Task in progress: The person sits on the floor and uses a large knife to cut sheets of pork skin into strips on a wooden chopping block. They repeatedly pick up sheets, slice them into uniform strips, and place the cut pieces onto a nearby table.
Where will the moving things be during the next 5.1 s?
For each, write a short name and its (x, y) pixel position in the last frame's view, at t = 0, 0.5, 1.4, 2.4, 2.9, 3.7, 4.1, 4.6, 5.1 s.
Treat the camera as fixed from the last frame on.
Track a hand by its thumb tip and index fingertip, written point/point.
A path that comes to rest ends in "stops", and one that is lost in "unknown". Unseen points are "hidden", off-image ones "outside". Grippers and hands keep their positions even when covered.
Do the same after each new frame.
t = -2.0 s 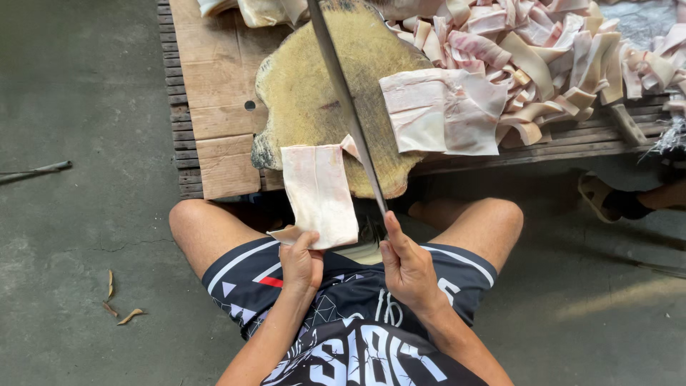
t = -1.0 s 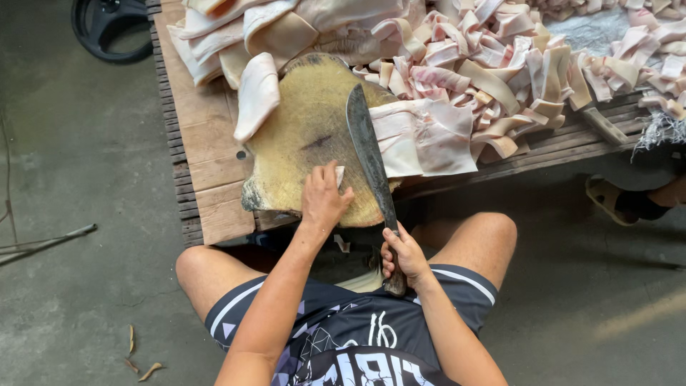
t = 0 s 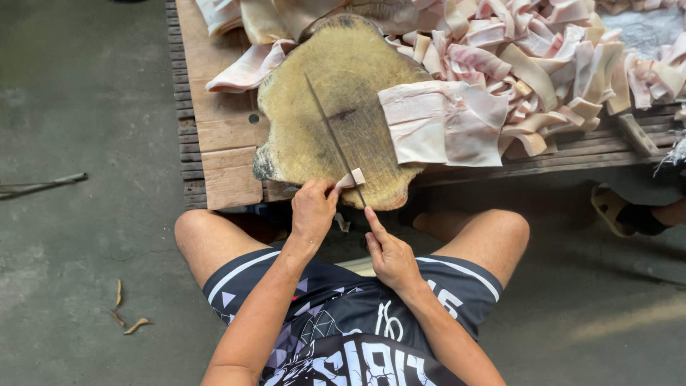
large knife: (339, 150) (337, 149) (468, 163) (397, 168) (422, 136) (370, 126) (370, 141) (356, 109) (546, 100)
pale rectangular pork skin sheet: (249, 68) (249, 68) (249, 68) (196, 8) (345, 162) (331, 184) (328, 171) (330, 164) (325, 159)
small pork skin scrap: (350, 179) (348, 174) (414, 40) hidden hidden hidden hidden hidden hidden
left hand: (339, 190)/(333, 186) (335, 185)/(331, 183) (390, 83)/(392, 58) (201, 54)/(184, 35) (308, 201)/(289, 157) (306, 175)/(269, 153) (301, 172)/(272, 157) (300, 166)/(275, 137) (292, 161)/(289, 154)
right hand: (365, 239)/(366, 207) (369, 239)/(370, 206) (444, 254)/(468, 224) (411, 245)/(421, 216) (434, 198)/(440, 171) (394, 228)/(402, 191) (385, 222)/(390, 190) (384, 219)/(390, 189) (426, 254)/(451, 244)

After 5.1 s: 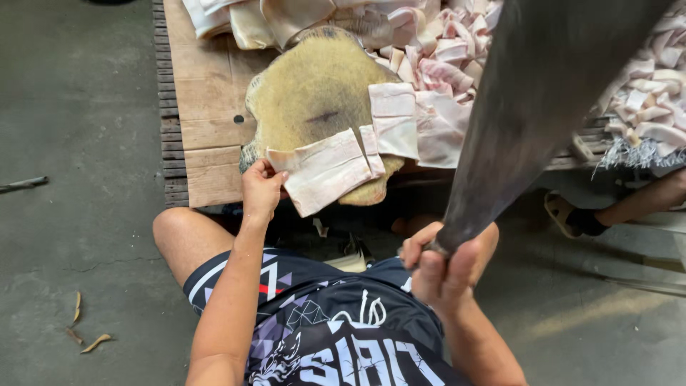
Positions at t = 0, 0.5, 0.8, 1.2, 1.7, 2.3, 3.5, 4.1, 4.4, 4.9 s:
large knife: (525, 118) (378, 117) (337, 147) (443, 113) (370, 136) (368, 159) (340, 165) (359, 175) (377, 182) (333, 165)
pale rectangular pork skin sheet: (325, 169) (318, 174) (323, 174) (324, 175) (331, 168) (323, 170) (331, 188) (338, 167) (337, 161) (331, 187)
short pork skin strip: (371, 151) (375, 148) (378, 147) (378, 147) (388, 139) (382, 140) stops
left hand: (287, 174)/(285, 167) (288, 171)/(283, 164) (294, 169)/(291, 163) (292, 168)/(286, 162) (300, 167)/(290, 152) (301, 160)/(300, 154) (308, 198)/(311, 194) (332, 146)/(326, 143) (325, 158)/(316, 152) (317, 203)/(319, 202)
right hand: (425, 253)/(451, 240) (390, 212)/(399, 182) (363, 228)/(365, 197) (400, 247)/(423, 237) (386, 211)/(392, 183) (385, 236)/(392, 206) (360, 234)/(364, 204) (373, 254)/(381, 223) (390, 259)/(398, 231) (355, 251)/(358, 220)

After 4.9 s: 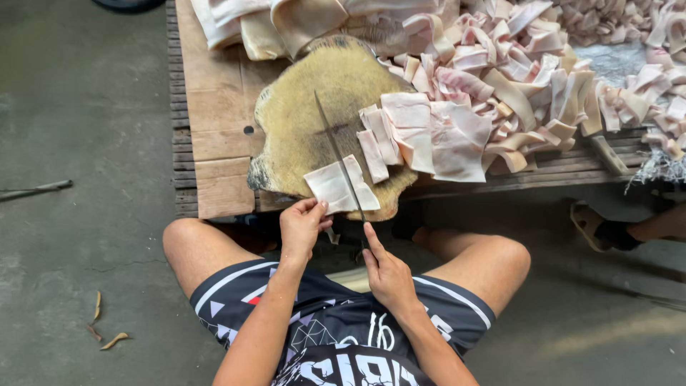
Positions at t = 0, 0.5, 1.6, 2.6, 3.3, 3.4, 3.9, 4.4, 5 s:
large knife: (342, 164) (357, 146) (372, 134) (426, 143) (525, 187) (536, 186) (514, 177) (434, 169) (368, 134)
pale rectangular pork skin sheet: (340, 187) (340, 189) (348, 177) (355, 179) hidden hidden hidden hidden hidden
pink-veined pork skin sheet: (435, 136) (435, 136) (435, 136) (435, 136) (435, 136) (494, 151) (447, 105) (379, 150) (325, 173)
left hand: (324, 202)/(327, 202) (322, 204)/(323, 202) (296, 187)/(295, 184) (355, 188)/(331, 165) (478, 128)/(486, 101) (444, 164)/(460, 151) (402, 150)/(410, 138) (340, 123)/(300, 113) (282, 161)/(282, 148)
right hand: (362, 253)/(365, 222) (374, 259)/(383, 231) (381, 253)/(394, 229) (417, 250)/(439, 218) (491, 242)/(490, 235) (495, 239)/(490, 234) (481, 256)/(493, 233) (433, 229)/(433, 225) (396, 227)/(399, 198)

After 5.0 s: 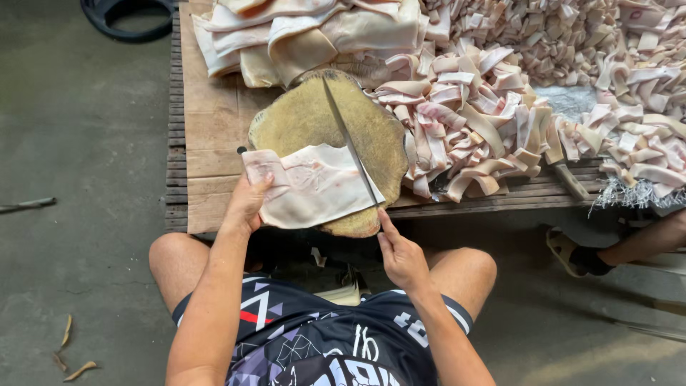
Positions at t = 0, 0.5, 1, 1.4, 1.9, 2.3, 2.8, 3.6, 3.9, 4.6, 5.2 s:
large knife: (354, 150) (463, 118) (388, 155) (364, 163) (344, 168) (497, 112) (379, 151) (346, 166) (446, 122) (378, 155) (435, 129)
pink-veined pork skin sheet: (313, 187) (306, 183) (293, 191) (294, 187) (302, 187) (304, 186) (296, 185) (315, 180) (314, 179) (305, 186) (310, 174)
narrow pork skin strip: hidden hidden (364, 166) (377, 159) stops
left hand: (271, 176)/(271, 163) (251, 183)/(253, 170) (242, 181)/(249, 169) (245, 181)/(253, 170) (260, 179)/(267, 169) (259, 181)/(264, 170) (254, 186)/(264, 175) (283, 178)/(286, 163) (277, 181)/(280, 165) stops
right hand: (381, 239)/(383, 211) (423, 252)/(435, 232) (397, 236)/(408, 207) (375, 244)/(382, 215) (363, 242)/(366, 212) (382, 253)/(390, 222) (387, 242)/(396, 213) (365, 246)/(369, 215) (421, 270)/(443, 240) (391, 247)/(398, 218) (410, 272)/(416, 245)

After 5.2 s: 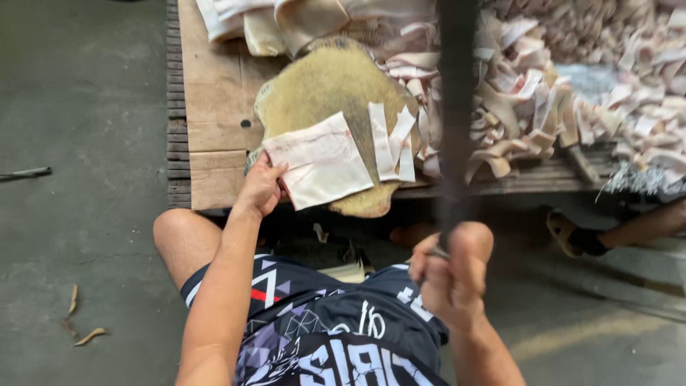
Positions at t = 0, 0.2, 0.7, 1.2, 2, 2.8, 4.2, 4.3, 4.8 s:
large knife: (456, 118) (364, 135) (381, 141) (384, 146) (377, 140) (375, 167) (360, 150) stops
pink-veined pork skin sheet: (318, 161) (320, 160) (299, 174) (310, 164) (347, 174) (348, 181) (345, 175) (342, 175) (343, 167)
narrow pork skin strip: (406, 155) (406, 155) (406, 155) (423, 165) hidden hidden hidden hidden hidden
left hand: (287, 169)/(285, 148) (286, 165)/(285, 145) (272, 178)/(266, 158) (297, 187)/(286, 170) (320, 177)/(309, 172) (316, 171)/(312, 173) (315, 180)/(312, 181) stops
right hand: (424, 265)/(431, 238) (386, 235)/(392, 211) (389, 243)/(400, 212) (399, 233)/(409, 206) (392, 238)/(400, 210) (390, 235)/(396, 207) (376, 242)/(381, 213) (372, 238)/(379, 208) (381, 237)/(388, 208)

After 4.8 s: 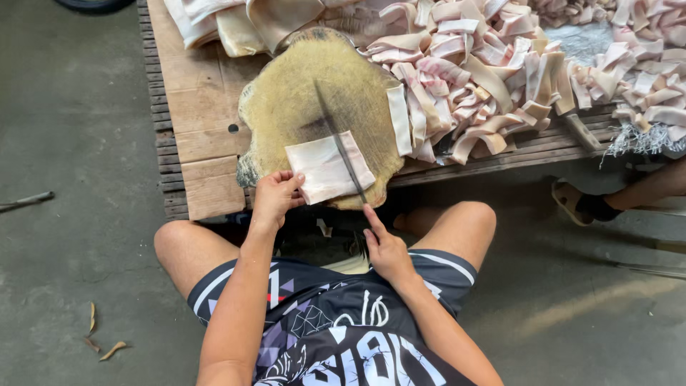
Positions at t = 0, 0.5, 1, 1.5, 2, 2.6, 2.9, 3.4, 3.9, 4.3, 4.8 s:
large knife: (342, 150) (335, 136) (519, 126) (339, 123) (319, 160) (502, 184) (450, 184) (400, 172) (394, 170) (396, 170) (406, 203)
pink-veined pork skin sheet: (329, 167) (328, 172) (325, 172) (313, 179) (313, 180) hidden hidden hidden hidden hidden hidden
left hand: (302, 180)/(301, 181) (308, 179)/(305, 179) (306, 181)/(304, 179) (297, 186)/(297, 186) (286, 199)/(285, 198) (461, 65)/(451, 70) (363, 153)/(363, 147) (372, 218)/(357, 189) (373, 212)/(358, 183) (348, 177)/(344, 174) outside
right hand: (372, 233)/(376, 203) (366, 237)/(370, 207) (400, 266)/(419, 241) (380, 246)/(386, 209) (349, 248)/(350, 219) (475, 262)/(484, 239) (442, 269)/(457, 235) (414, 239)/(443, 207) (409, 231)/(443, 203) (408, 234)/(443, 205) (403, 260)/(437, 232)

